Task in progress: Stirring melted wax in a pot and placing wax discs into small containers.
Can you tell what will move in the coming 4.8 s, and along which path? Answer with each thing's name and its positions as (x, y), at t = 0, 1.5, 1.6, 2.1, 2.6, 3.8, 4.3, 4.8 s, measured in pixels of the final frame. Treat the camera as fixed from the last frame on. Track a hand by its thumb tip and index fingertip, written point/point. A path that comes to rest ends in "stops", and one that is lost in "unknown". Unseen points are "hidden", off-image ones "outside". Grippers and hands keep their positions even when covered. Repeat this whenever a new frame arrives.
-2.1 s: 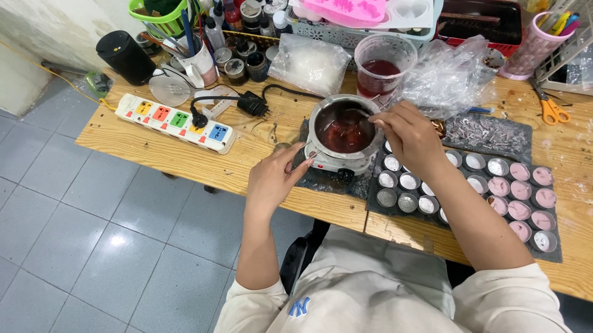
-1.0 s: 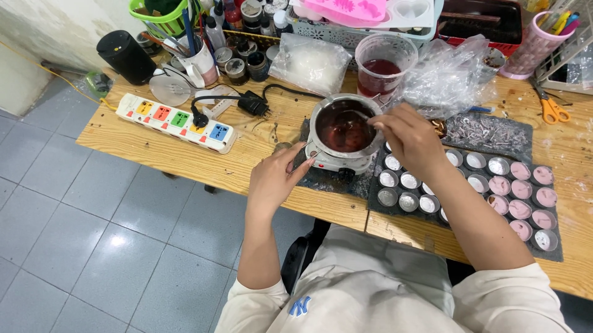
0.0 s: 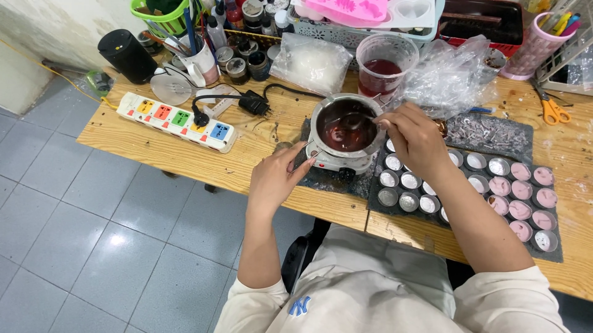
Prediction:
metal spoon: (365, 118) (377, 143) stops
metal tweezers: hidden (439, 174) (442, 176) (382, 113) (366, 114) (555, 141) (578, 153) (562, 170)
right hand: (381, 124)/(379, 122) (444, 184)/(461, 182) (444, 185)/(456, 184) (401, 115)/(386, 108) (372, 118)/(369, 110) (552, 145)/(554, 146) (565, 153)/(569, 146) (552, 164)/(562, 164)

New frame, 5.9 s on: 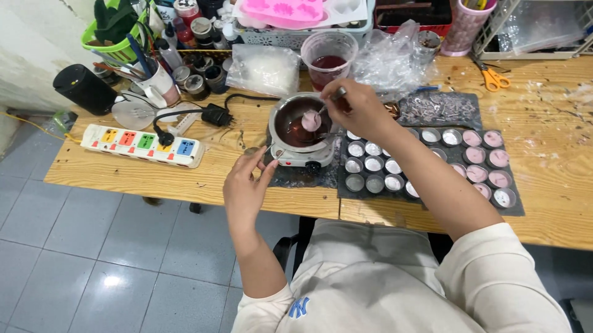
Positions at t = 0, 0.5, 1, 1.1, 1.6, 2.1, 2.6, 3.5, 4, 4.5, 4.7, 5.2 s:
metal spoon: (326, 135) (326, 135) (326, 135) (326, 135) (326, 135) (319, 121) (318, 118) (317, 93) (310, 105) (309, 116) (313, 120) (315, 115)
metal tweezers: (329, 102) (336, 116) (356, 115) (365, 119) (401, 157) (379, 153) stops
tealight cup with pink wax: (311, 120) (292, 118) stops
right hand: (326, 104)/(327, 94) (338, 123)/(337, 118) (364, 121)/(360, 113) (379, 121)/(375, 113) (411, 164)/(408, 157) (327, 122)/(324, 115) (341, 102)/(338, 100) (348, 90)/(343, 92) (334, 106)/(329, 104) (328, 120)/(323, 115) stops

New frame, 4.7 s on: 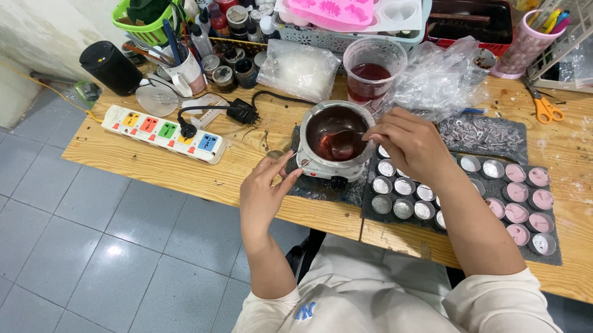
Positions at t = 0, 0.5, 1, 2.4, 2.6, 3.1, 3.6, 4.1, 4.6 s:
metal spoon: (355, 140) (357, 134) (349, 134) (356, 136) (346, 135) (349, 135) (354, 127) (343, 144) (355, 126)
right hand: (370, 138)/(368, 135) (366, 139)/(365, 135) (365, 141)/(361, 136) (369, 133)/(368, 131) (363, 137)/(360, 133) (365, 138)/(362, 134) (371, 132)/(369, 130) (357, 147)/(356, 142) (368, 140)/(369, 135)

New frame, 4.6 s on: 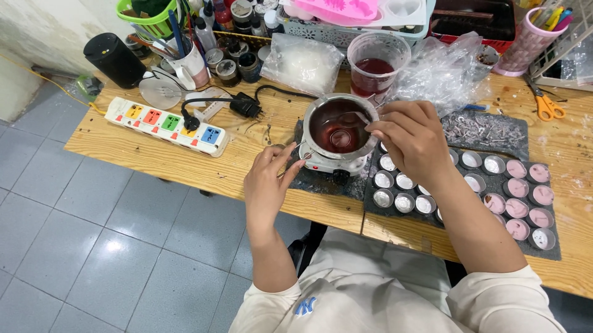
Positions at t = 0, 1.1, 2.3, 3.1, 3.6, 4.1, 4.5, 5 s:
metal spoon: (359, 118) (344, 131) (365, 129) (370, 147) stops
metal tweezers: (468, 187) (468, 187) (468, 187) (468, 187) (450, 157) (349, 126) (355, 114) (369, 123)
tealight cup with pink wax: (340, 139) (340, 139) (340, 139) (340, 139) (340, 139) (336, 134) (345, 116) (357, 122)
right hand: (371, 132)/(372, 128) (363, 138)/(361, 133) (389, 105)/(379, 116) (419, 144)/(423, 137) (441, 161)/(446, 152) (354, 132)/(359, 122) (362, 119)/(365, 113) (374, 129)/(380, 122)

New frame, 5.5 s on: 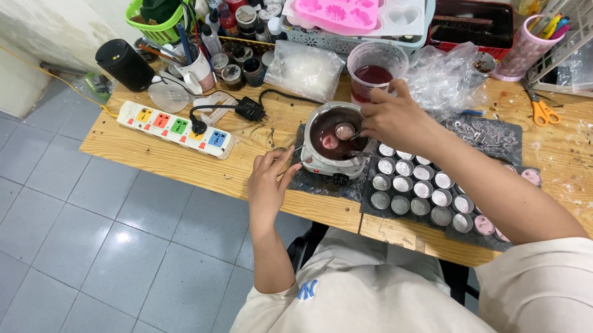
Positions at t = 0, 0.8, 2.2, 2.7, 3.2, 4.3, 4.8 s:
metal tweezers: (359, 132) (384, 130) (387, 136) (393, 139) (504, 161) (457, 187) (469, 185)
tealight cup with pink wax: (345, 131) (361, 128) (363, 129) (363, 129) (469, 140) (502, 187) (502, 187)
right hand: (364, 139)/(371, 131) (397, 137)/(394, 138) (395, 144)/(391, 146) (394, 142)/(396, 140) (501, 164)/(504, 166) (440, 184)/(446, 179) (365, 161)/(370, 133)

